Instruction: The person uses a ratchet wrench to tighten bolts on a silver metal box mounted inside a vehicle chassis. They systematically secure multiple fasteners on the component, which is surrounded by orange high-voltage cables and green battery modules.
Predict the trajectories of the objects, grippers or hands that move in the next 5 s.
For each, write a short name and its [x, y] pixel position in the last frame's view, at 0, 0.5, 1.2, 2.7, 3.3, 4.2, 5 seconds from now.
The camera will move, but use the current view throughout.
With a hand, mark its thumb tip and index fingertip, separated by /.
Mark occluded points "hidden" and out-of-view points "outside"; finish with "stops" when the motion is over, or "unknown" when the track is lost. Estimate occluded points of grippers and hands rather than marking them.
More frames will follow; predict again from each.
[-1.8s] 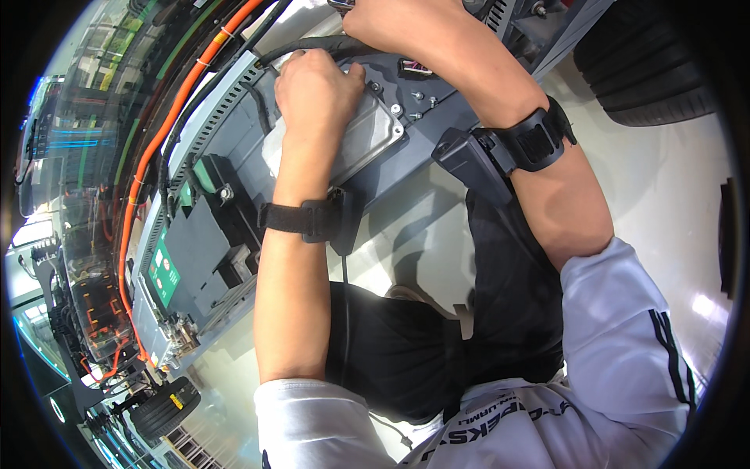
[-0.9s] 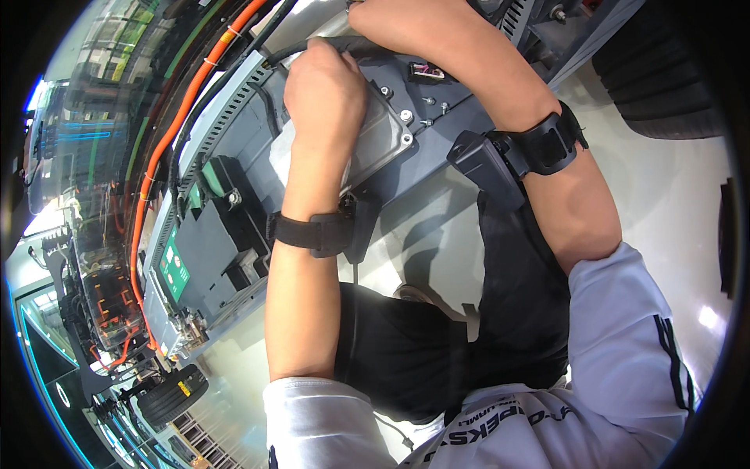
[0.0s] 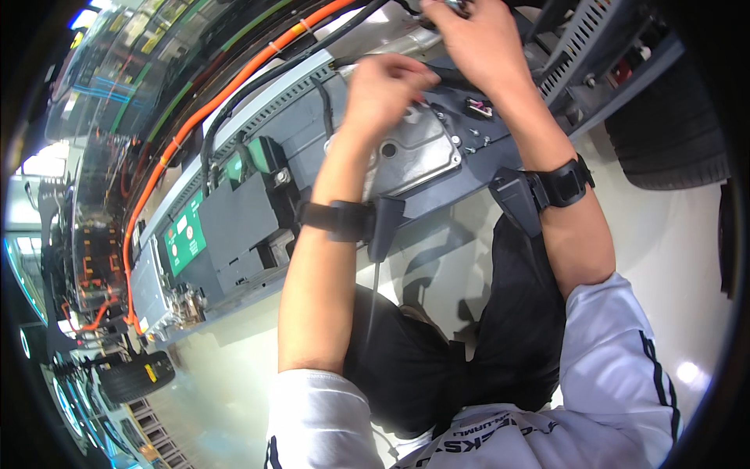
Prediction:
chrome ratchet wrench with black handle: [457, 7] [458, 12] [456, 30] hidden [441, 264] [415, 262] [470, 168]
left hand: [429, 80]/[421, 72] [467, 125]/[459, 118] [419, 35]/[426, 49] [526, 297]/[508, 295] [512, 261]/[499, 248] [500, 231]/[469, 204] [368, 133]/[388, 144]
right hand: [434, 5]/[446, 8] [428, 16]/[442, 20] [445, 7]/[453, 15] [497, 145]/[499, 133] [500, 135]/[502, 124] [536, 200]/[535, 185] [455, 168]/[466, 189]

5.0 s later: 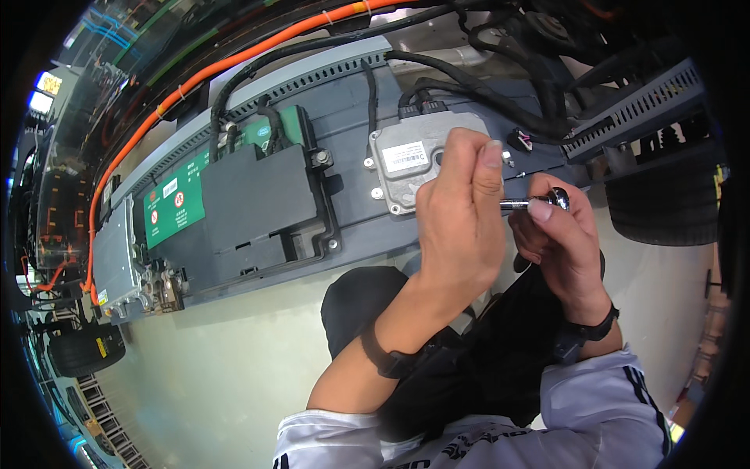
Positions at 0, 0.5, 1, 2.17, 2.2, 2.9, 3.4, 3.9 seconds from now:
chrome ratchet wrench with black handle: [553, 202] [588, 184] [585, 184] [560, 193] [560, 194] [562, 167] [542, 170] [546, 181]
left hand: [491, 144]/[491, 159] [499, 183]/[483, 174] [485, 192]/[481, 179] [505, 218]/[496, 221] [505, 217]/[497, 219] [503, 182]/[497, 168] [497, 183]/[496, 169] [507, 180]/[497, 171]
right hand: [544, 199]/[541, 218] [578, 171]/[581, 212] [558, 172]/[572, 201] [547, 195]/[548, 189] [547, 196]/[548, 189] [540, 166]/[547, 164] [523, 172]/[529, 168] [546, 175]/[530, 147]

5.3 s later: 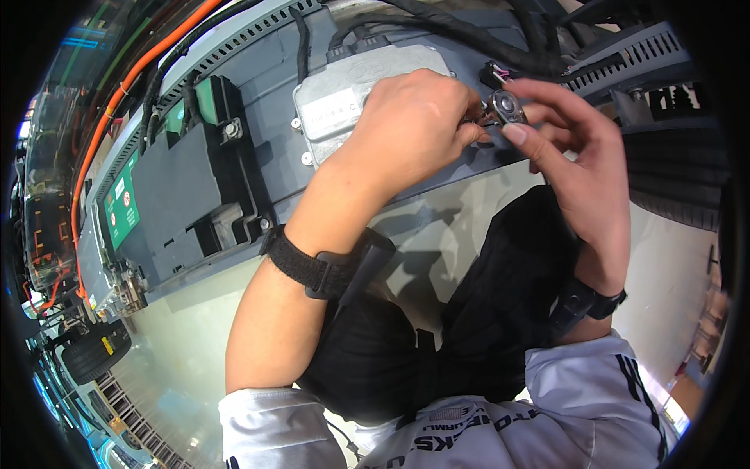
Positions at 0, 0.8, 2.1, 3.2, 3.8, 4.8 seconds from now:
chrome ratchet wrench with black handle: [516, 118] [527, 123] [512, 116] [523, 104] [511, 122] [513, 115]
right hand: [515, 129]/[505, 84] [518, 129]/[516, 93] [511, 129]/[507, 89] [548, 109]/[540, 72] [518, 132]/[508, 103] [522, 125]/[513, 84]

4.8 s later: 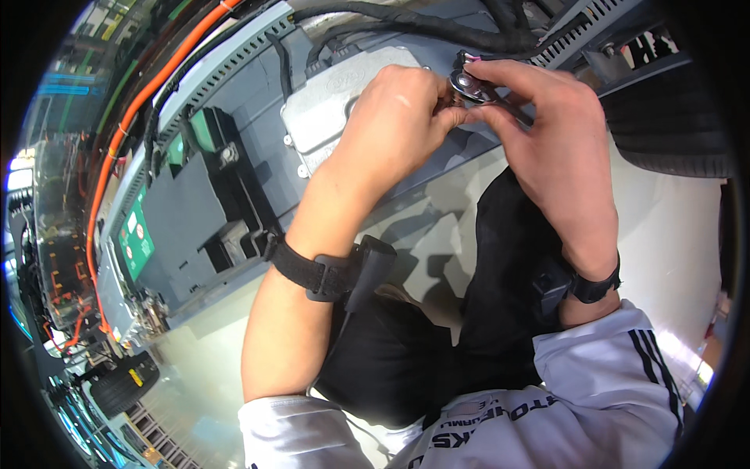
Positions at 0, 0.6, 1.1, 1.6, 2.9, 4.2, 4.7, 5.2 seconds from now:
chrome ratchet wrench with black handle: [490, 97] [499, 86] [505, 75] [515, 79] [519, 94] [501, 79] [506, 71] [495, 74]
left hand: [464, 119]/[446, 109] [479, 122]/[467, 105] [482, 109]/[473, 91] [472, 116]/[472, 99] [470, 113]/[471, 89] [472, 112]/[473, 90] [467, 114]/[473, 94] [472, 111]/[456, 101]
right hand: [499, 105]/[482, 66] [499, 96]/[476, 61] [507, 89]/[494, 61] [510, 97]/[504, 64] [527, 103]/[504, 72] [515, 104]/[510, 71] [497, 91]/[493, 52] [501, 98]/[497, 57]

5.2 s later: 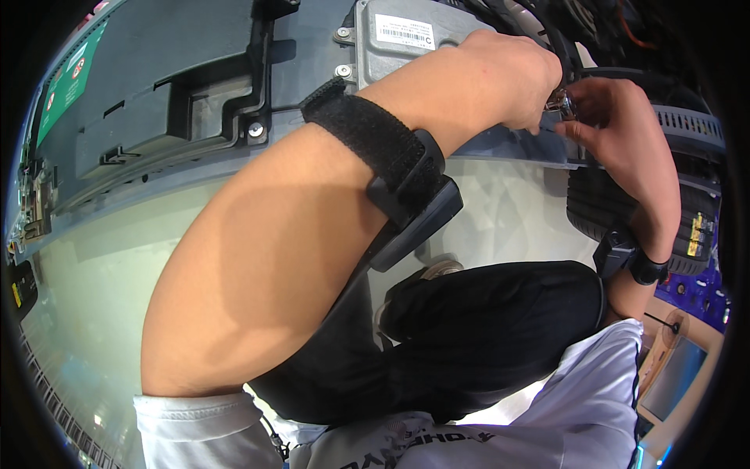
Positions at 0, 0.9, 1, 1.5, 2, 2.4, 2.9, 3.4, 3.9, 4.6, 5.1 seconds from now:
chrome ratchet wrench with black handle: [567, 107] [573, 144] [561, 156] [541, 159] [544, 133] [535, 128] [551, 107] [542, 104] [536, 101] [532, 114] [531, 106]
left hand: [529, 120]/[517, 105] [528, 124]/[524, 105] [530, 125]/[523, 107] [502, 108]/[491, 95] [507, 116]/[487, 100] [503, 105]/[490, 93] [517, 106]/[502, 96] [511, 111]/[499, 106] [508, 113]/[497, 100] [508, 112]/[497, 98] [502, 110]/[495, 100]
right hand: [563, 125]/[573, 97] [562, 122]/[572, 97] [561, 124]/[573, 100] [552, 118]/[569, 110] [568, 154]/[585, 117] [566, 163]/[573, 143] [585, 144]/[586, 140] [570, 133]/[576, 116] [563, 133]/[573, 106] [561, 141]/[560, 124] [552, 131]/[561, 113]

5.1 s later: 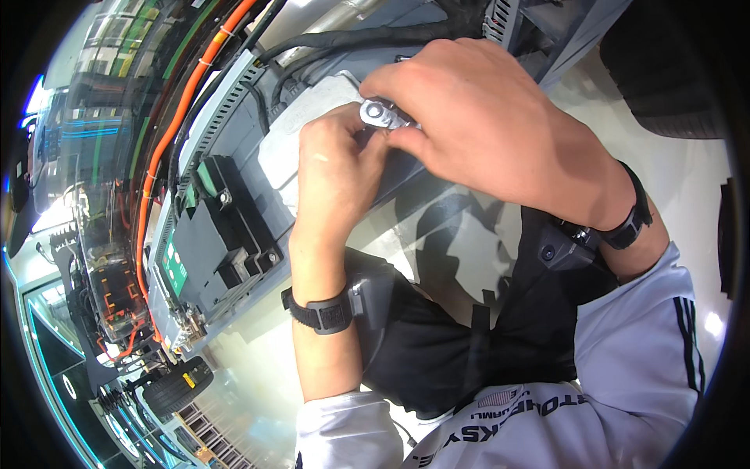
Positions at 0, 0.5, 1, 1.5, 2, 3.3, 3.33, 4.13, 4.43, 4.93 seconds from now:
chrome ratchet wrench with black handle: [389, 116] [393, 112] [388, 110] [369, 119] [362, 115] [472, 42] [473, 40] [441, 35] [446, 19] [447, 22]
small silver bolt: hidden hidden hidden hidden hidden hidden hidden [328, 79] [339, 57] [339, 56]
left hand: [384, 136]/[377, 130] [385, 134]/[375, 134] [395, 133]/[378, 128] [385, 132]/[369, 130] [375, 131]/[367, 133] [405, 130]/[398, 119] [407, 129]/[400, 119] [307, 77]/[322, 71] [325, 61]/[339, 57] [324, 58]/[343, 54]
right hand: [406, 129]/[400, 102] [406, 124]/[411, 99] [405, 124]/[399, 104] [400, 141]/[410, 125] [394, 136]/[397, 117] [488, 59]/[496, 66] [490, 58]/[495, 63] [409, 50]/[422, 32] [406, 33]/[412, 19] [405, 22]/[413, 31]

